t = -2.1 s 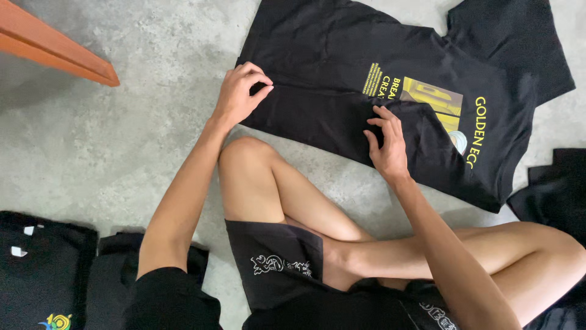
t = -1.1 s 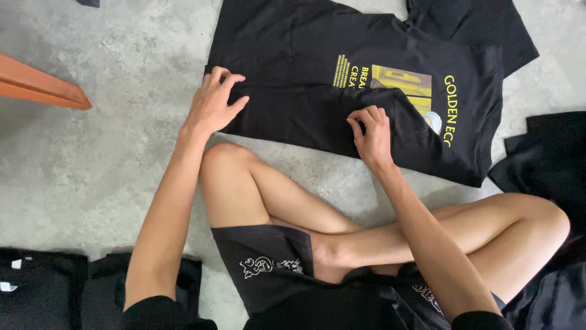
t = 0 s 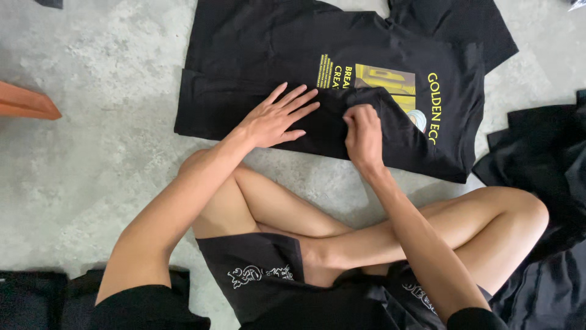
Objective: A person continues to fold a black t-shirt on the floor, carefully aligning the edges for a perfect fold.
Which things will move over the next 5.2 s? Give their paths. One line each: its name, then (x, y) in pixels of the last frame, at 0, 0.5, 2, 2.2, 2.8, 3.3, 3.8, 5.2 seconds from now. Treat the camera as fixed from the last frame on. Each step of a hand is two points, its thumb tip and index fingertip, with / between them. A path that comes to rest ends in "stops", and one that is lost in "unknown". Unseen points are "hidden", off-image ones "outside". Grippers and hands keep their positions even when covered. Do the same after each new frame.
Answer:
left hand: (305, 133)/(318, 105) (340, 146)/(348, 110) (234, 80)/(228, 84) (248, 81)/(237, 80) (245, 86)/(239, 85) (239, 100)/(238, 92) (233, 96)/(223, 94) (208, 78)/(198, 81)
right hand: (347, 115)/(346, 118) (340, 130)/(346, 104) (278, 140)/(278, 111) (307, 115)/(308, 95) (377, 92)/(387, 86) (372, 119)/(378, 119) (379, 112)/(383, 109) (341, 142)/(351, 110)

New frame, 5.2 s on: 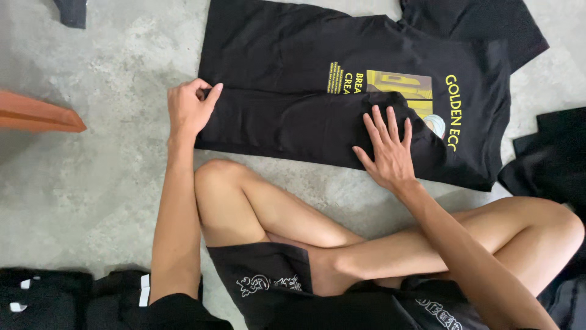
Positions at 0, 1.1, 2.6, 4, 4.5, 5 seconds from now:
left hand: (221, 87)/(212, 90) (214, 120)/(203, 103) (259, 144)/(278, 107) (397, 162)/(424, 109) (280, 58)/(285, 29) (232, 3)/(227, 7)
right hand: (354, 149)/(364, 115) (349, 164)/(343, 156) (305, 152)/(304, 117) (407, 148)/(464, 135) (474, 74)/(488, 60) outside

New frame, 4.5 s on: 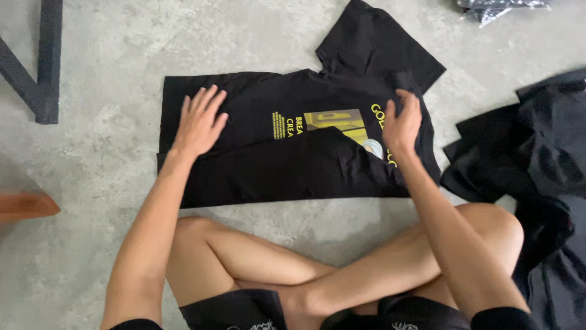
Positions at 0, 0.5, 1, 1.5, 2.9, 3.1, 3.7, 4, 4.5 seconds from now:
black t-shirt with yellow print: (300, 128) (297, 132) (293, 124) (302, 150) (295, 126) (295, 126) (295, 126) (295, 131) (293, 131)
left hand: (225, 117)/(225, 94) (182, 81)/(178, 85) (171, 89)/(167, 84) (162, 126)/(165, 121) (124, 133)/(105, 127) (201, 139)/(188, 111) (224, 96)/(218, 72) (184, 84)/(184, 69) (174, 100)/(170, 97)
right hand: (392, 102)/(397, 90) (364, 39)/(378, 31) (386, 25)/outside (402, 107)/(405, 87) (299, 137)/(308, 119) (299, 137)/(307, 119) (348, 94)/(360, 67) (409, 59)/(440, 28) (434, 35)/(438, 29)

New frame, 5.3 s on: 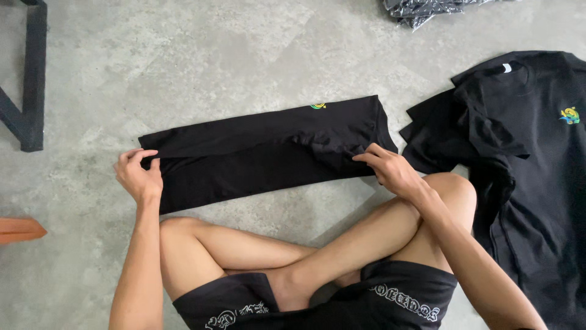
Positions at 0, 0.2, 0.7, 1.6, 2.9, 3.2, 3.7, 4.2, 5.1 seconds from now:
left hand: (157, 159)/(155, 155) (155, 161)/(155, 157) (154, 167)/(155, 166) (139, 145)/(125, 145) (211, 147)/(188, 124) (212, 148)/(184, 121) (213, 147)/(183, 122) (214, 148)/(183, 122) (147, 149)/(123, 146)
right hand: (370, 161)/(358, 157) (382, 164)/(369, 165) (387, 173)/(377, 176) (373, 116)/(380, 105) (228, 126)/(225, 120) (217, 137)/(224, 137) (211, 140)/(215, 94) (219, 125)/(220, 85) (416, 111)/(430, 90)

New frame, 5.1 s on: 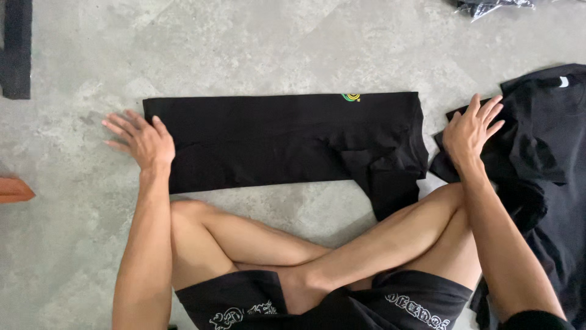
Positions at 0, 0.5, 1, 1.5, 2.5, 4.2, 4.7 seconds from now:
black t-shirt with yellow print: (293, 140) (293, 137) (323, 147) (305, 149) (289, 141) (299, 138) (299, 138)
left hand: (156, 119)/(129, 112) (393, 182)/(415, 147) (394, 193)/(392, 184) (260, 271)/(248, 268) (153, 127)/(151, 123) (106, 129)/(60, 135) (225, 136)/(215, 118)
right hand: (456, 116)/(479, 96) (401, 194)/(413, 177) (425, 184)/(427, 152) (377, 134)/(367, 119) (384, 101)/(381, 92) (329, 123)/(339, 100) (331, 125)/(340, 101)

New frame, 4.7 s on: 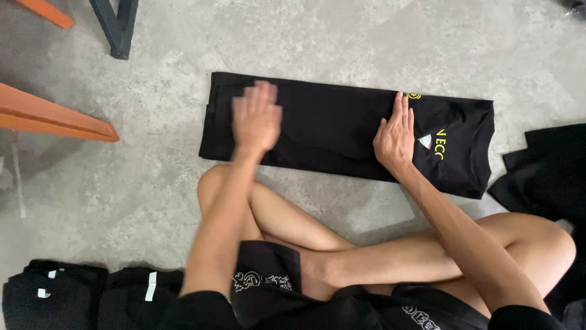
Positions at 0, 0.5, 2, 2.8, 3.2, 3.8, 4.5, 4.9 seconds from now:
left hand: (276, 117)/(271, 98) (292, 102)/(286, 94) (239, 104)/(221, 103) (235, 105)/(216, 90) (238, 109)/(226, 90) (255, 94)/(258, 81) (232, 132)/(219, 122) (260, 134)/(265, 121)
right hand: (383, 124)/(397, 100) (385, 123)/(399, 99) (385, 120)/(392, 103) (384, 123)/(388, 110) (463, 137)/(465, 123) (414, 139)/(413, 132) (367, 148)/(371, 136) (364, 152)/(368, 146)

